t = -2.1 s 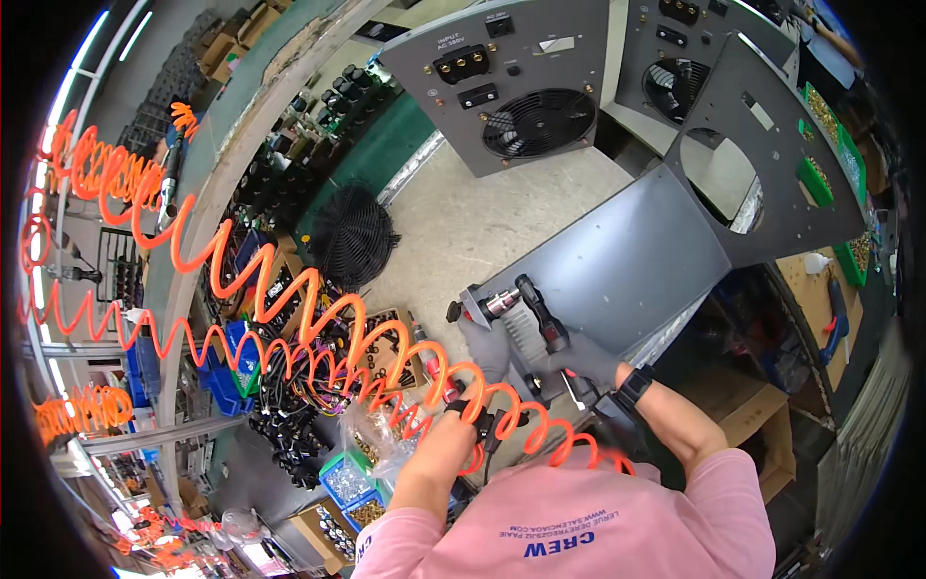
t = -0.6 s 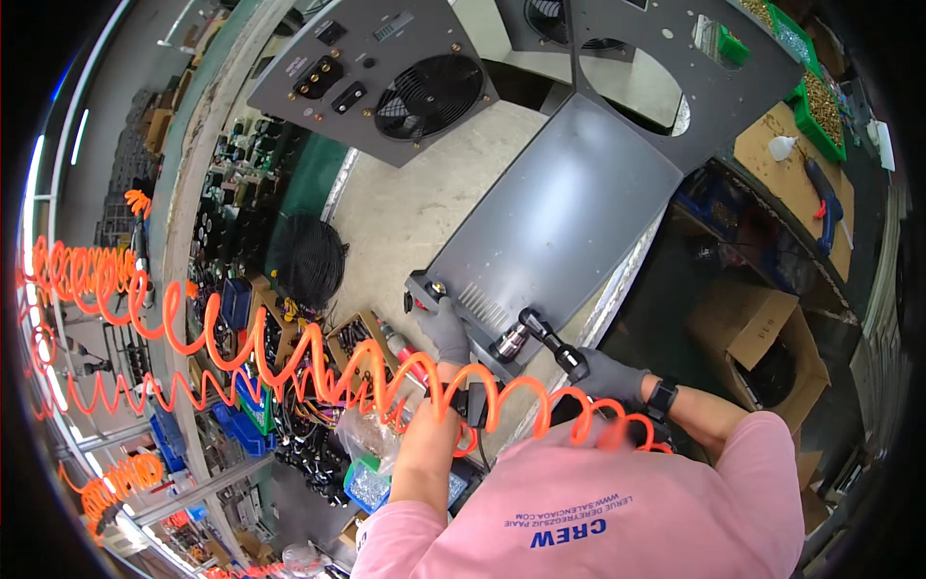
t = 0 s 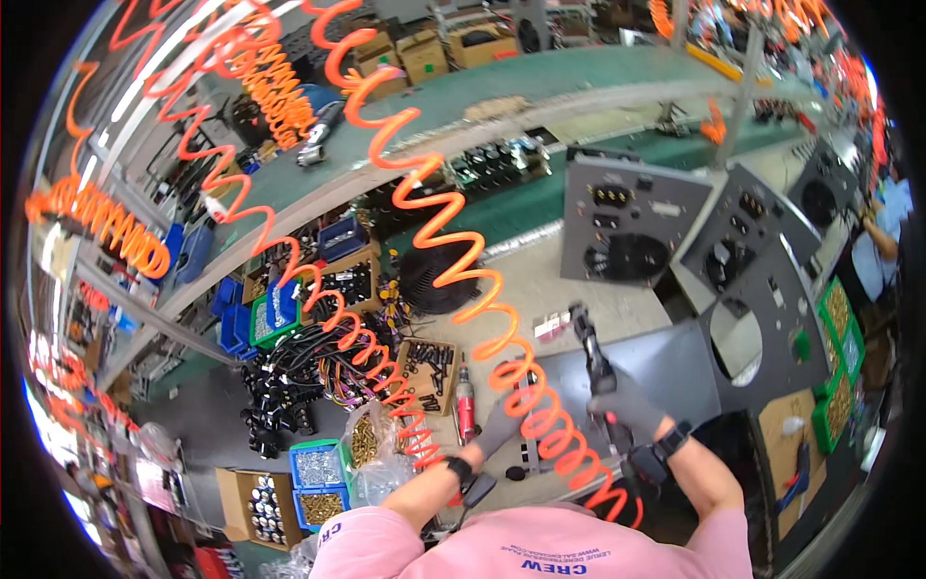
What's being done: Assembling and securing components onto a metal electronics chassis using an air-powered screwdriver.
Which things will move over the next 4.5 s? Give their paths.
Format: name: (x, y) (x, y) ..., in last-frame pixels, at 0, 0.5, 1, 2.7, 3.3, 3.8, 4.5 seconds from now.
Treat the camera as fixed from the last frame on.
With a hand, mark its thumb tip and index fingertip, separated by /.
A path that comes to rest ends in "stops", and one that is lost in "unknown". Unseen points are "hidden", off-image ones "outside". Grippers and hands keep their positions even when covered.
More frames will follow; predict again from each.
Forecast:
gray metal chassis with round cutout: (651, 373) (608, 393) (618, 378) hidden (558, 409) stops
black pneumatic angle wrench: (595, 359) (456, 108) (444, 103) stops
black cable with round metal connector: hidden hidden hidden (309, 378) (363, 493) (382, 541) (385, 390)
left hand: (530, 405)/(533, 393) (397, 502)/(401, 494) (321, 397)/(322, 396) (299, 457)/(323, 453) (325, 537)/(344, 515) (327, 546)/(322, 537) (212, 448)/(207, 425)
right hand: (592, 405)/(595, 384) (466, 120)/(455, 120) (559, 399)/(566, 372) unknown

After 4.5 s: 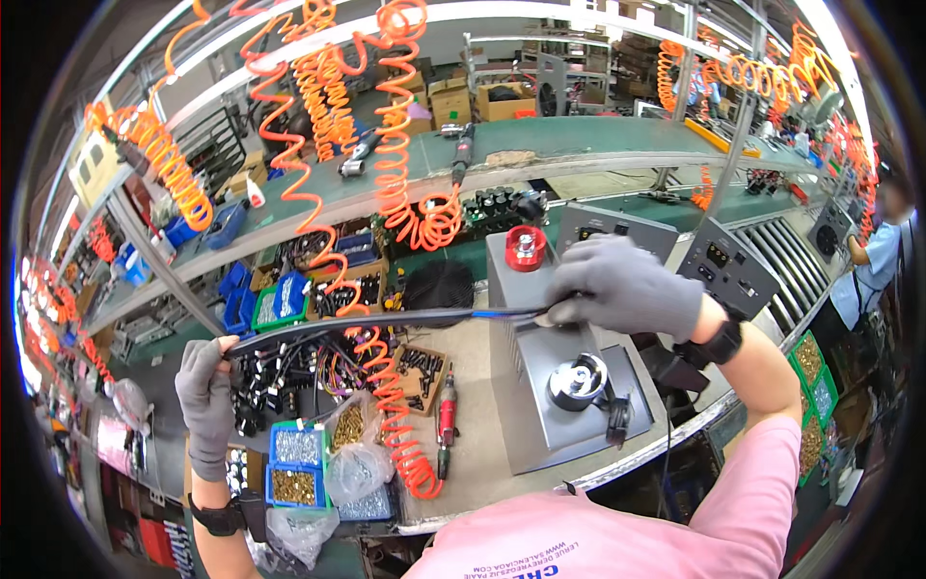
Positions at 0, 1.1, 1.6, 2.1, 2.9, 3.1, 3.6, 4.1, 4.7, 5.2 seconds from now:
black cable with round metal connector: (405, 317) (458, 262) hidden hidden hidden hidden hidden (549, 352) stops
large beige square board: hidden hidden hidden hidden hidden hidden hidden hidden (817, 389) (771, 298)
left hand: (225, 367)/(230, 343) (361, 214)/(386, 199) (540, 267)/(560, 255) unknown
right hand: (562, 318)/(560, 303) (643, 406)/(642, 390) outside unknown

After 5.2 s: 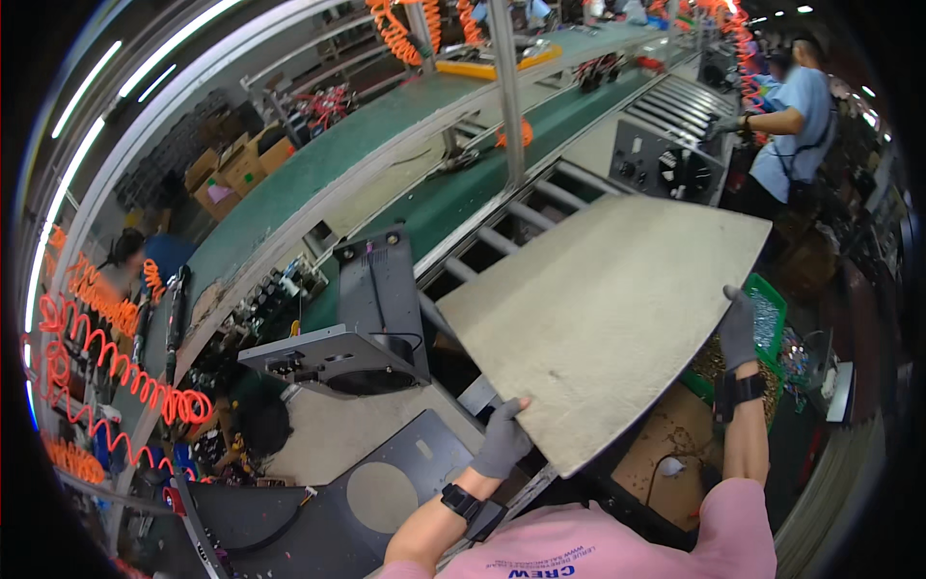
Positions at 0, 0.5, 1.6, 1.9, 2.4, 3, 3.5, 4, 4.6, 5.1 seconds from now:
gray metal chassis with round cutout: (311, 533) (311, 533) (311, 533) (311, 533) (274, 521) (279, 535) stops
red pneumatic screwdriver: hidden hidden hidden hidden hidden (310, 538) (316, 525) (335, 526) (344, 535) (274, 569)
large beige square board: (600, 311) (568, 276) (483, 313) (496, 351) (442, 407) stops
gray chassis with black fan: (354, 340) (366, 339) (508, 290) (507, 324) stops
left hand: (528, 403)/(544, 388) (324, 330)/(321, 333) (558, 341)/(558, 311) (490, 555)/(490, 558) outside outside outside outside outside outside
right hand: (730, 293)/(723, 287) (648, 317)/(644, 311) (572, 426)/(572, 387) (567, 410)/(566, 389) (431, 566)/(420, 558) outside (346, 543)/(329, 523) (346, 509)/(325, 500) (343, 509)/(332, 507) (301, 566)/(283, 548)

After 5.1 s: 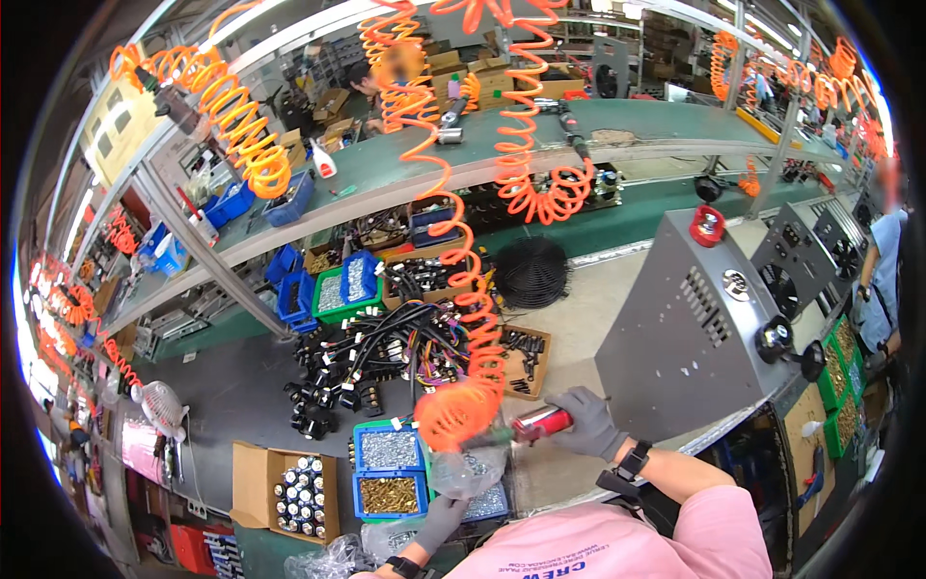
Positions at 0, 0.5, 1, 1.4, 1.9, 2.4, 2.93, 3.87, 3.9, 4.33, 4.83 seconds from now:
red pneumatic screwdriver: (541, 424) (826, 177) hidden (829, 208) (847, 232) (847, 238) (799, 206) (830, 193) stops
left hand: (464, 498)/(464, 493) (570, 404)/(569, 425) (672, 300)/(670, 293) (678, 275)/(685, 294) (690, 256)/(700, 290) (697, 267)/(704, 281) (671, 258)/(673, 264) (720, 306)/(710, 281) (722, 307)/(712, 281) (718, 317)/(718, 282) (727, 305)/(719, 283)
right hand: (554, 432)/(551, 401) (876, 187)/(803, 159) unknown

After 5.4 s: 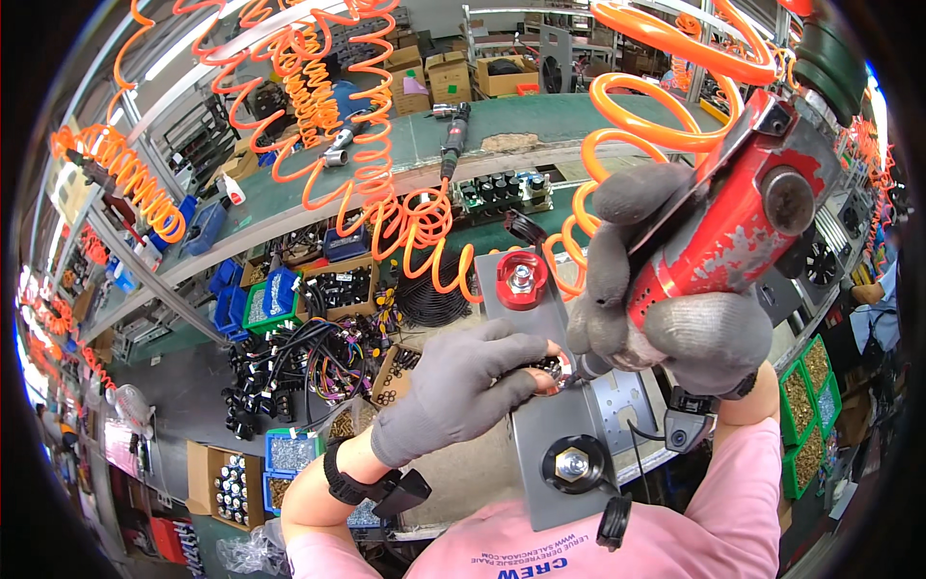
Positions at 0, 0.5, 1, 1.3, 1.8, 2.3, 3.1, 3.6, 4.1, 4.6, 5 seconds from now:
red pneumatic screwdriver: (716, 246) (681, 244) (597, 194) (689, 191) (704, 275) (690, 296) (697, 290) (666, 202) (633, 209) (614, 222) (613, 217)
left hand: (548, 385)/(551, 355) (554, 389)/(558, 354) (461, 413)/(471, 401) (438, 378)/(453, 375) (474, 379)/(499, 361) (467, 354)/(498, 384) (480, 364)/(511, 363) (468, 402)/(478, 389) (467, 402)/(481, 397) (466, 389)/(479, 388) (458, 373)/(466, 362)
right hand: (661, 329)/(600, 189) (605, 349)/(570, 220) (551, 305)/(520, 202) (620, 274)/(579, 159) (665, 331)/(641, 163) (655, 360)/(625, 201) (655, 329)/(623, 203) (627, 279)/(559, 154) (559, 300)/(517, 183) (533, 330)/(500, 225) (548, 320)/(507, 212)

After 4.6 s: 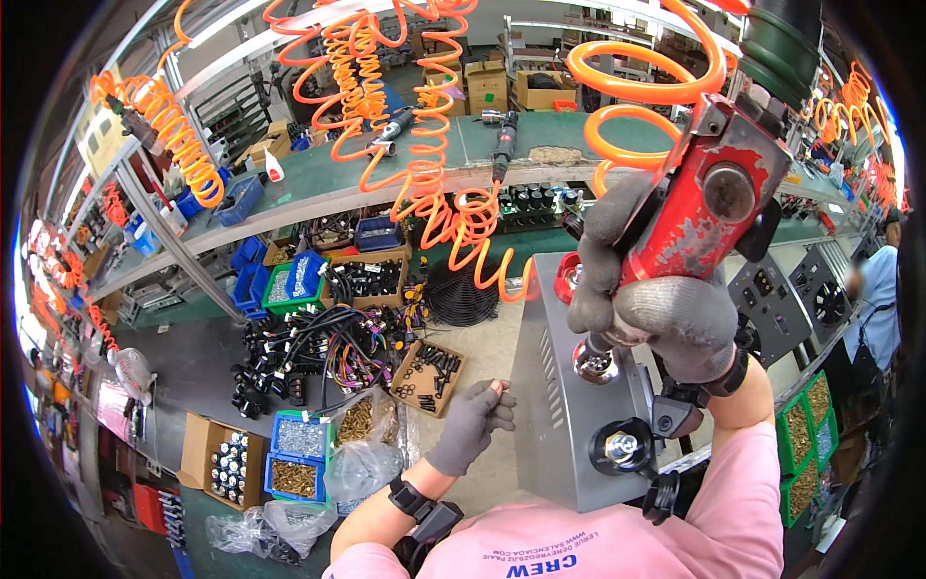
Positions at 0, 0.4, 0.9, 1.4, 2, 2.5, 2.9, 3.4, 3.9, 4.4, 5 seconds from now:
gray metal chassis with round cutout: (582, 402) (582, 402) (582, 402) (582, 402) (582, 402) (599, 413) (597, 413) (599, 414) (602, 408) (542, 410) (488, 447)
red pneumatic screwdriver: (692, 229) (692, 224) (726, 277) (729, 280) (737, 287) (752, 202) (733, 216) (711, 214) (698, 209) (778, 121) (848, 378)
left hand: (496, 387)/(507, 388) (496, 368)/(504, 359) (523, 356)/(543, 375) (530, 357)/(549, 378) (533, 352)/(550, 363) (571, 394)/(554, 343) (565, 400)/(548, 347) (568, 400)/(549, 347) (564, 393)/(554, 347) (549, 464)/(578, 435) (344, 475)/(319, 400)
right hand: (626, 310)/(593, 222) (638, 303)/(603, 211) (698, 334)/(667, 205) (704, 340)/(678, 213) (704, 333)/(692, 209) (712, 256)/(668, 162) (681, 282)/(637, 195) (653, 276)/(623, 194) (663, 275)/(616, 196) (766, 106)/(732, 97) (856, 393)/(841, 313)

